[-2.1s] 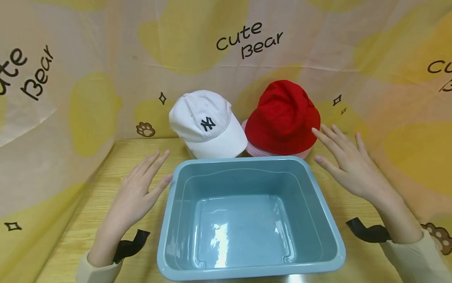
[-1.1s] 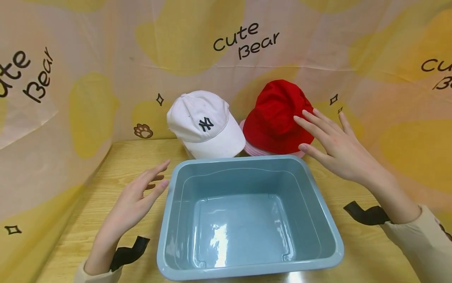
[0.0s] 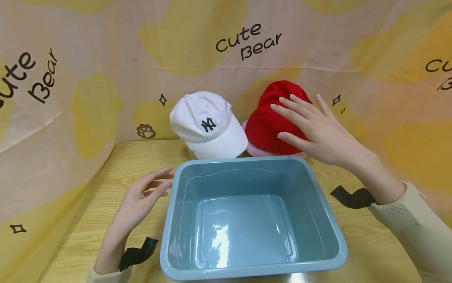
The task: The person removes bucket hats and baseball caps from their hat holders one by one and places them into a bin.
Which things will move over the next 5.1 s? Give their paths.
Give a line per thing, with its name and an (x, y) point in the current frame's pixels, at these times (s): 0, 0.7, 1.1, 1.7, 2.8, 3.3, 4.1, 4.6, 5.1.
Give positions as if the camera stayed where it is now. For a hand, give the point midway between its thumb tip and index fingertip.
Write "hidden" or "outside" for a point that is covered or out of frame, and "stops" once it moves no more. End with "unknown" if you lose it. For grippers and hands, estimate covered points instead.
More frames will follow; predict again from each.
right hand: (274, 122) (260, 117) (253, 112) (241, 108) (211, 101) (201, 101) (195, 99) (189, 100) (180, 99)

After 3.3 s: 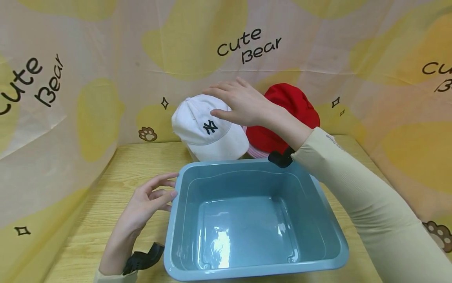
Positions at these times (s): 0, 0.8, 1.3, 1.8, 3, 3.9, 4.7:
right hand: (204, 104) (197, 102) (192, 103) (183, 102) (184, 99) (188, 100) (188, 96)

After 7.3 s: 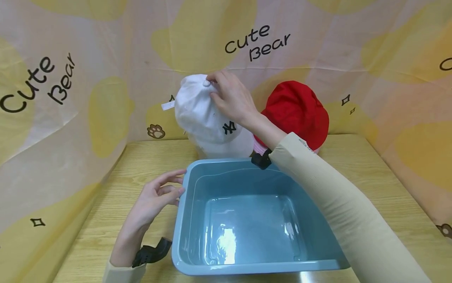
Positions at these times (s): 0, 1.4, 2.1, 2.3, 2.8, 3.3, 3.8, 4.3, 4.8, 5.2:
white baseball cap with black NY logo: (215, 117) (218, 109) (218, 105) (218, 104) (221, 101) (228, 108) (231, 114) (235, 125) (242, 137) (246, 146)
right hand: (206, 85) (215, 73) (220, 65) (221, 64) (229, 60) (236, 63) (240, 69) (249, 81) (260, 94) (266, 106)

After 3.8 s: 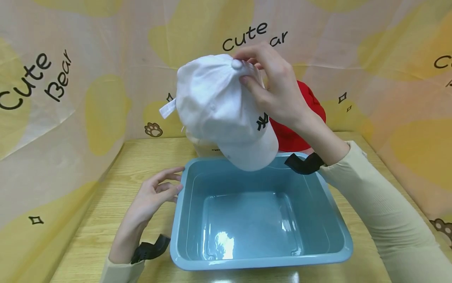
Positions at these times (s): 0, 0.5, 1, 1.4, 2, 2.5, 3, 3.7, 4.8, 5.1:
white baseball cap with black NY logo: (226, 111) (230, 122) (237, 133) (241, 142) (245, 156) (249, 166) (251, 179) (253, 195) (251, 214) (251, 216)
right hand: (235, 67) (243, 78) (254, 91) (260, 103) (266, 122) (270, 133) (270, 145) (265, 166) (258, 189) (257, 192)

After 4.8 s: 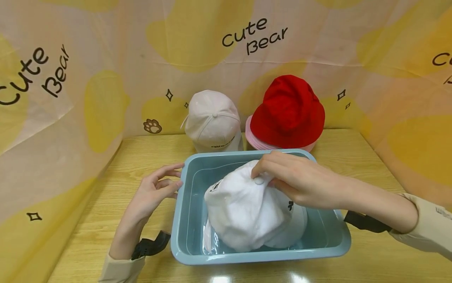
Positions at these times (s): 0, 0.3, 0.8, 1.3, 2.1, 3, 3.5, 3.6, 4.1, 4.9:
white baseball cap with black NY logo: (254, 206) (253, 208) (252, 214) (251, 219) (249, 222) stops
right hand: (260, 182) (259, 185) (257, 193) (248, 195) (240, 203) (238, 210) (243, 215) (243, 216) (240, 208) (231, 181)

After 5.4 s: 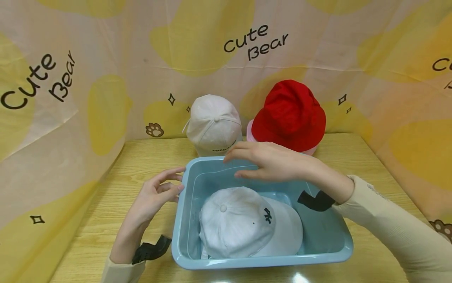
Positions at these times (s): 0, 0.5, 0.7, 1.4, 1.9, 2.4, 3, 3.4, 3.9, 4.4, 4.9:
right hand: (228, 172) (222, 158) (220, 153) (216, 138) (213, 133) (211, 128) (209, 119) stops

